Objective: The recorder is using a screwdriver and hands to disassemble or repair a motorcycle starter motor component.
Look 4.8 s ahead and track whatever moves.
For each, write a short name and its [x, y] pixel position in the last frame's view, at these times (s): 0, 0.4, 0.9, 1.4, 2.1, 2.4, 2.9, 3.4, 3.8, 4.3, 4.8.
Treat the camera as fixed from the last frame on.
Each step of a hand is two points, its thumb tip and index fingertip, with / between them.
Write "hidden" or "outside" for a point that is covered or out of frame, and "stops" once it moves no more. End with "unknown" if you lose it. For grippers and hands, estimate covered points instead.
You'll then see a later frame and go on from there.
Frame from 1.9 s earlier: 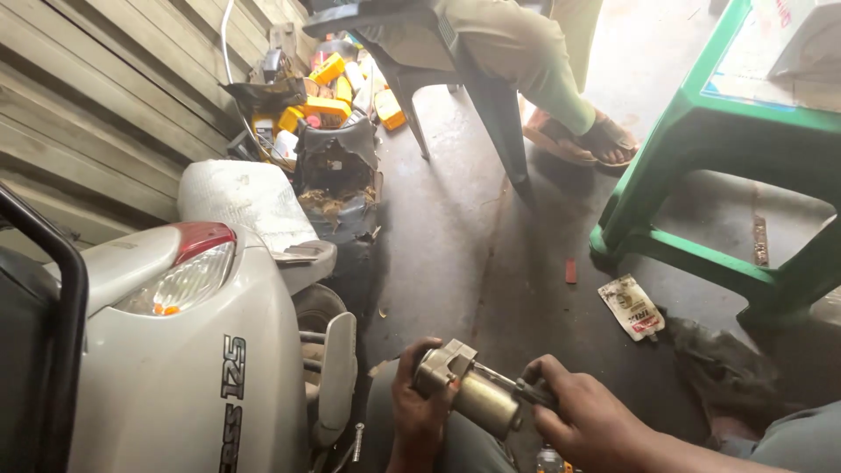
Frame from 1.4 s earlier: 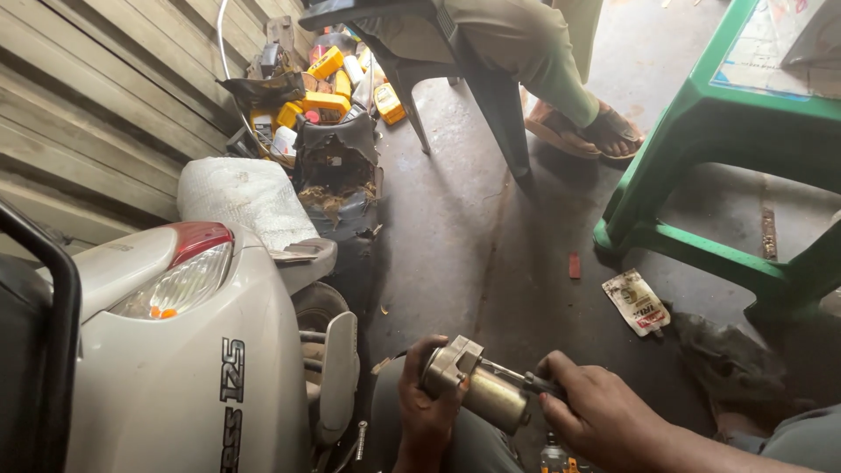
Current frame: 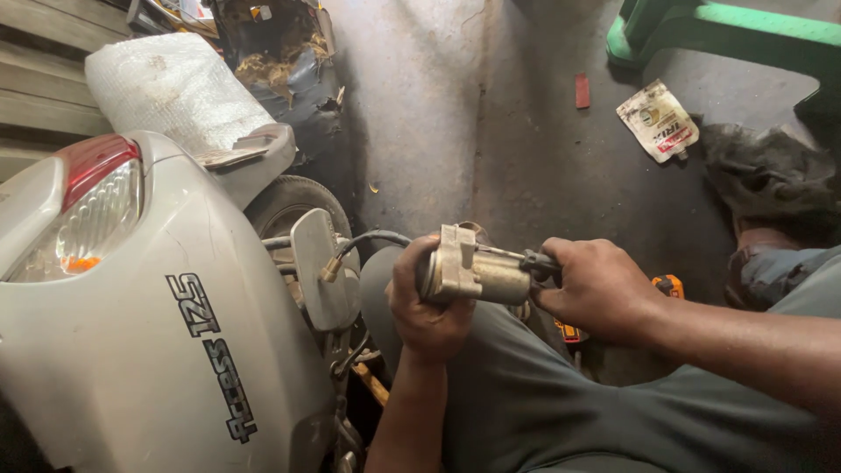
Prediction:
metal starter motor with cable: [476, 271] [482, 275] [482, 276] [461, 262] [436, 245] [441, 249] [433, 252] [440, 248] stops
black-handled screwdriver: [540, 264] [542, 264] [543, 268] [546, 250] [523, 274] [530, 276] stops
metal screwdriver shaft: [501, 252] [503, 255] [504, 260] [499, 238] [469, 270] [474, 272] [464, 275] [470, 275] stops
left hand: [477, 275]/[435, 236] [487, 278]/[441, 242] [490, 284]/[444, 249] [448, 256]/[416, 221] [421, 230]/[404, 216] [427, 233]/[405, 219] [418, 239]/[397, 222] [427, 237]/[403, 219] stops
right hand: [535, 289]/[546, 267] [540, 284]/[541, 270] [544, 291]/[546, 282] [538, 276]/[550, 259] [524, 299]/[517, 258] [530, 295]/[524, 248] [519, 302]/[518, 263] stops

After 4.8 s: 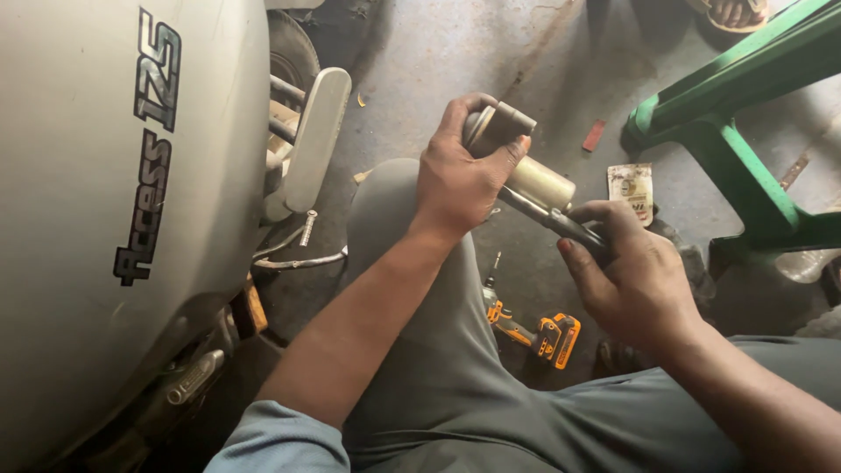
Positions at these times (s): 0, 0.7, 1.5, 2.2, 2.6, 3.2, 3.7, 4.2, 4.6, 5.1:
metal starter motor with cable: [522, 160] [532, 167] [538, 163] [554, 154] [540, 175] [530, 181] [529, 192] [535, 193] [535, 202] [526, 200]
black-handled screwdriver: [578, 234] [583, 239] [566, 240] [574, 241] [575, 247] [616, 254] [604, 256] [606, 258] [605, 265] [616, 248]
metal screwdriver shaft: [526, 204] [534, 208] [527, 211] [535, 213] [535, 220] [560, 230] hidden hidden hidden [584, 231]
left hand: [524, 139]/[500, 109] [533, 145]/[513, 112] [533, 147]/[522, 101] [545, 151]/[530, 99] [536, 160]/[523, 111] [507, 136]/[511, 130] [511, 145]/[506, 136] [520, 148]/[515, 135] [524, 161]/[519, 152] [520, 168]/[511, 149]
right hand: [566, 247]/[583, 215] [563, 248]/[593, 209] [550, 246]/[574, 248] [552, 245]/[579, 253] [557, 249]/[577, 260] [610, 274]/[611, 236] [598, 266]/[597, 239] [601, 266]/[600, 241] [590, 270]/[596, 248] [610, 259]/[611, 245]

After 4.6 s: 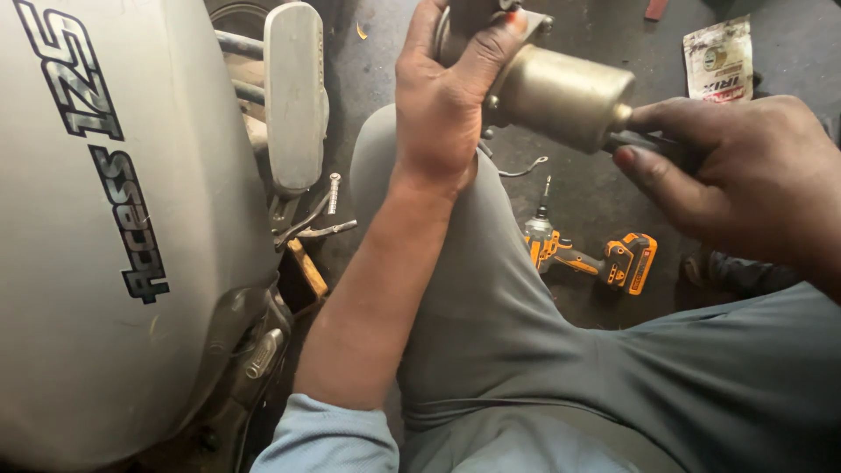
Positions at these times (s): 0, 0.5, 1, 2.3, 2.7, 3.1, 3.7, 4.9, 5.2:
metal starter motor with cable: [532, 81] [522, 82] [612, 45] [441, 280] [429, 306] [436, 290] [478, 277] [432, 286] [434, 290]
black-handled screwdriver: [647, 145] [663, 118] [784, 20] [515, 238] [549, 206] [592, 216] [515, 205] [442, 238] [450, 245]
metal screwdriver shaft: hidden [615, 107] outside [489, 204] [541, 177] [740, 154] [640, 169] [593, 160] [583, 184]
left hand: [505, 26]/[498, 15] [503, 37]/[489, 15] [570, 26]/outside [387, 304]/[397, 219] [415, 267]/[428, 249] [440, 241]/[445, 210] [484, 249]/[471, 232] [418, 268]/[412, 237] [417, 274]/[412, 243]
right hand: [626, 156]/[633, 125] [654, 136]/[658, 117] [679, 75]/[680, 17] [486, 269]/[467, 240] [537, 217]/[540, 228] [671, 175]/[644, 181] [583, 182]/[591, 187] [620, 188]/[594, 166] [624, 211]/[589, 167]

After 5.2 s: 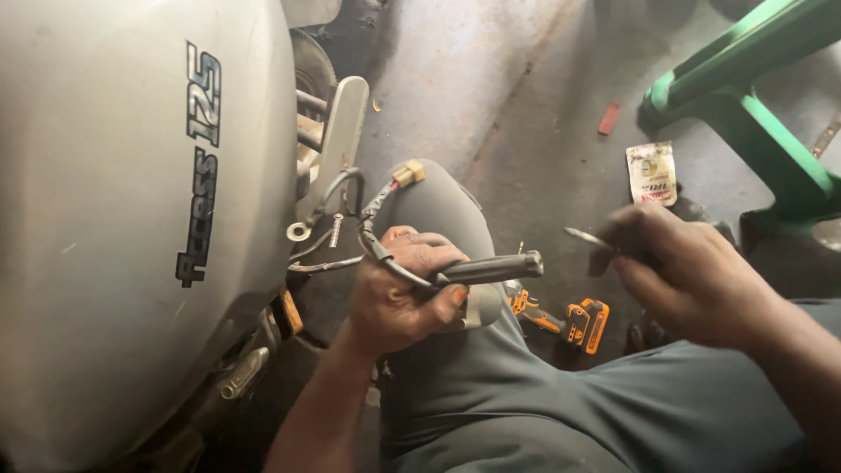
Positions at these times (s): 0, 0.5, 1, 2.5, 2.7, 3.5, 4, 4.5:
metal starter motor with cable: [476, 305] [477, 308] [485, 308] [465, 311] [441, 285] [500, 265] stops
black-handled screwdriver: [493, 269] [497, 274] [511, 277] [655, 158] [615, 239] [612, 279] [611, 261] [609, 261]
metal screwdriver shaft: [590, 239] [585, 260] [586, 273] [737, 134] [695, 161] [537, 261] [546, 248] [545, 249]
left hand: [462, 291]/[461, 264] [464, 297]/[464, 270] [474, 302]/[477, 273] [457, 274]/[459, 216] [424, 237]/[436, 171] [543, 218]/[535, 196] [538, 215]/[533, 200] [539, 217]/[525, 208]
right hand: [621, 263]/[595, 227] [646, 275]/[632, 251] [632, 281]/[630, 264] [736, 155]/[697, 155] [644, 193]/[611, 218] [598, 298]/[583, 251] [600, 276]/[585, 235] [600, 272]/[583, 236]

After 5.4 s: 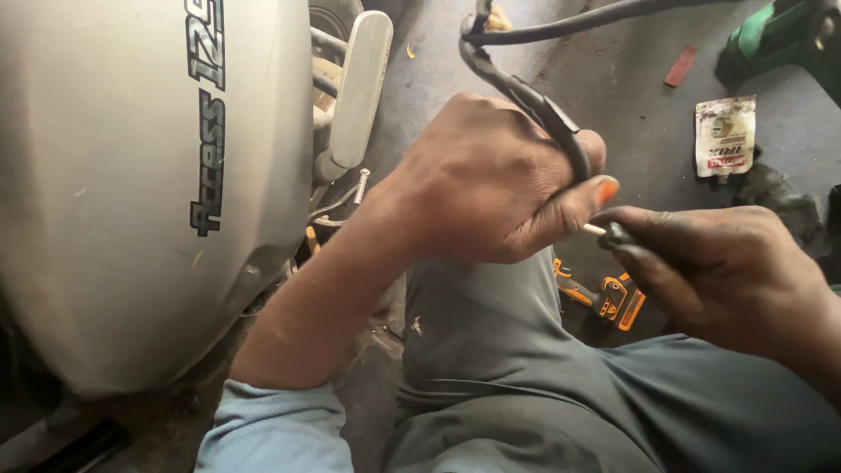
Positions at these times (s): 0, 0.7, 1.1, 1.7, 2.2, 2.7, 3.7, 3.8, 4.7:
metal starter motor with cable: [552, 184] [568, 209] [570, 190] [602, 189] [609, 177] [602, 175] [572, 212] [574, 198] [489, 200]
black-handled screwdriver: [644, 247] [644, 255] [616, 266] [656, 264] [634, 275] [619, 283] [687, 244] [701, 205] [616, 172]
metal screwdriver shaft: [594, 230] [608, 248] [596, 260] hidden hidden hidden [592, 219] [594, 196] [522, 172]
left hand: [607, 190]/[558, 180] [608, 226]/[563, 210] [605, 203]/[560, 193] [637, 211]/[595, 200] [634, 208]/[592, 191] [627, 209]/[587, 193] [612, 158]/[599, 156] [613, 132]/[557, 179] [512, 134]/[514, 138]
right hand: [626, 254]/[606, 218] [661, 258]/[607, 241] [622, 262]/[593, 263] [639, 262]/[604, 229] [614, 279]/[590, 254] [594, 290]/[583, 240] [663, 262]/[666, 219] [692, 222]/[711, 184] [639, 176]/[632, 157]

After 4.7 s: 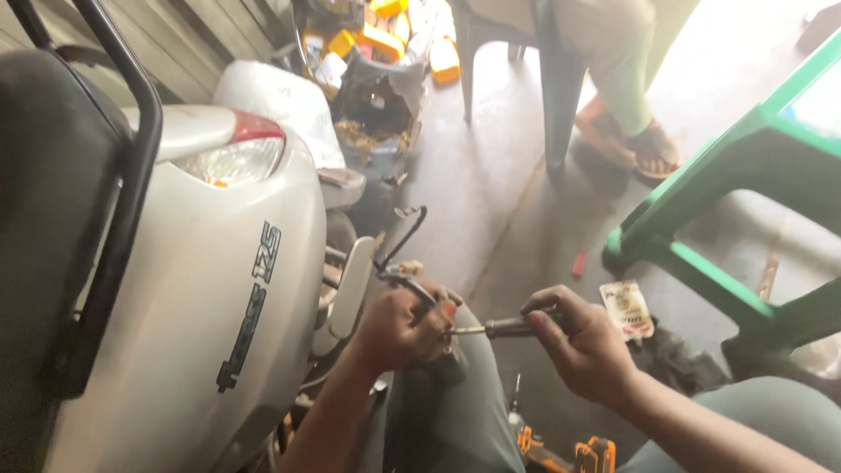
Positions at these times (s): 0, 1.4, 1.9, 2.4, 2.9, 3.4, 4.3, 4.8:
metal starter motor with cable: [442, 347] [446, 354] [436, 361] [424, 356] [403, 352] [408, 351] stops
black-handled screwdriver: [523, 325] hidden hidden hidden [513, 291] [503, 301] [511, 310] [508, 307]
metal screwdriver shaft: [467, 330] hidden hidden hidden [451, 309] [443, 320] [452, 327] [452, 326]
left hand: [447, 306]/[452, 309] [446, 318]/[449, 318] [424, 319]/[423, 325] [423, 316]/[431, 311] [396, 308]/[410, 305] [409, 308]/[418, 302] [411, 310]/[419, 306] [414, 312]/[422, 308]

